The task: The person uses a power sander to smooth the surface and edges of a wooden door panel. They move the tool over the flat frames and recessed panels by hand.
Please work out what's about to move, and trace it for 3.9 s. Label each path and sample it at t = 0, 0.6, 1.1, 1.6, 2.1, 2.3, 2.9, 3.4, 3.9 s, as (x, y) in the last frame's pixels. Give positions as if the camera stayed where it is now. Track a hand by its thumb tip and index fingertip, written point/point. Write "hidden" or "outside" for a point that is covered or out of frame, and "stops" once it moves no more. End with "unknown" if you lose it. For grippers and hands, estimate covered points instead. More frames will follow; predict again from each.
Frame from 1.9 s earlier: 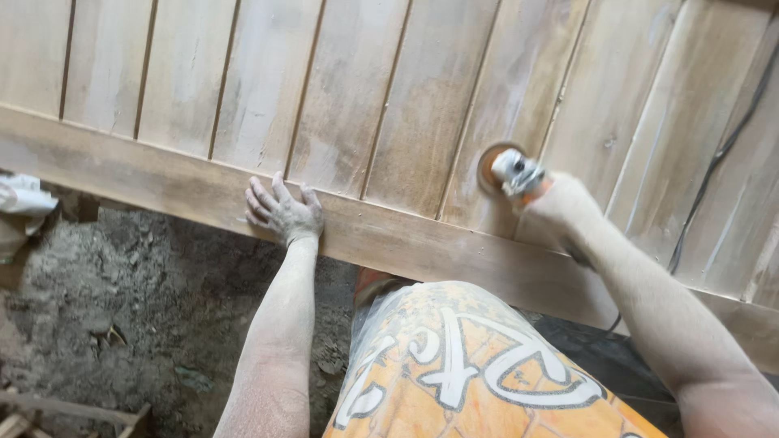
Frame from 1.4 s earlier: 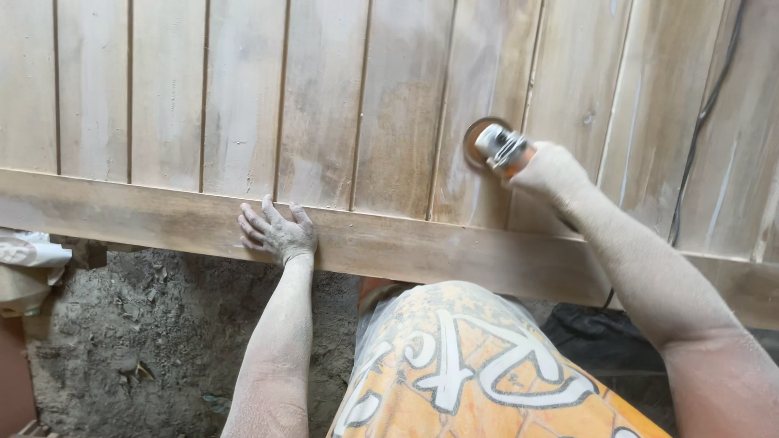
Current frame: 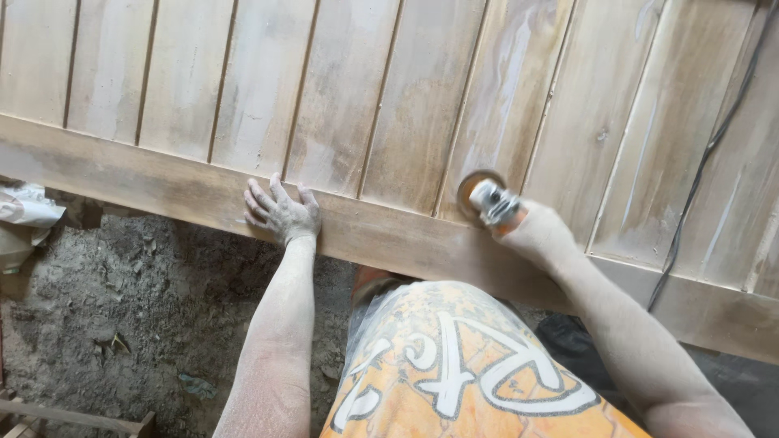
orange corded disc sander: (504, 214) (528, 188) (523, 191) (513, 213) (520, 204) (530, 212) (479, 211) (514, 112) (510, 160)
right hand: (496, 219)/(501, 200) (512, 223)/(528, 210) (509, 212)/(521, 201) (507, 217)/(518, 207) (512, 218)/(523, 208) (519, 231)/(533, 217) (475, 228)/(484, 213) (498, 140)/(515, 133) (501, 188)/(517, 175)

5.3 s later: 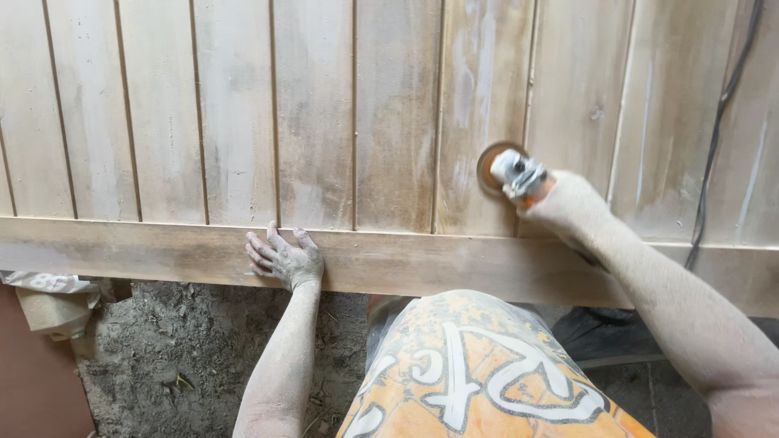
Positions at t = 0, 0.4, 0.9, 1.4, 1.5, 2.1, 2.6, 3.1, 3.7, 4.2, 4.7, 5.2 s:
orange corded disc sander: (529, 187) (544, 179) (588, 68) (552, 150) (547, 188) (559, 101) (561, 64) (512, 231) (572, 43) (526, 183) (529, 129) (567, 34)
left hand: (297, 229)/(267, 224) (298, 231)/(269, 226) (306, 234)/(280, 230) (307, 228)/(280, 224) (307, 227)/(280, 222) (307, 225)/(280, 222) (314, 231)/(288, 225) (307, 226)/(280, 222) (313, 227)/(288, 223) (308, 227)/(283, 223) (308, 223)/(282, 219) (313, 228)/(287, 222)
right hand: (518, 204)/(531, 191) (534, 200)/(548, 190) (539, 62)/(550, 53) (535, 170)/(548, 157) (534, 204)/(546, 192) (544, 131)/(557, 111) (545, 100)/(555, 85) (500, 241)/(512, 227) (547, 78)/(565, 66) (514, 198)/(524, 189) (515, 157)/(536, 142) (537, 45)/(559, 25)

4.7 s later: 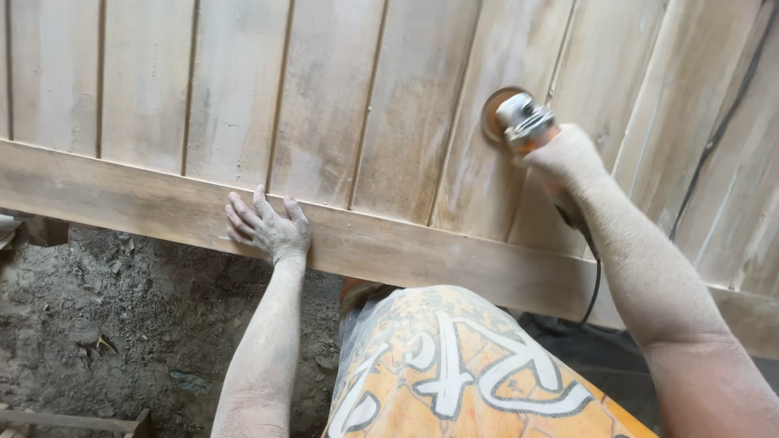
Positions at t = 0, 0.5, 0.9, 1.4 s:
orange corded disc sander: (533, 133) (587, 41) (530, 176) (526, 149)
right hand: (515, 159)/(536, 146) (557, 46)/(580, 29) (514, 191)/(520, 180) (507, 170)/(526, 162)

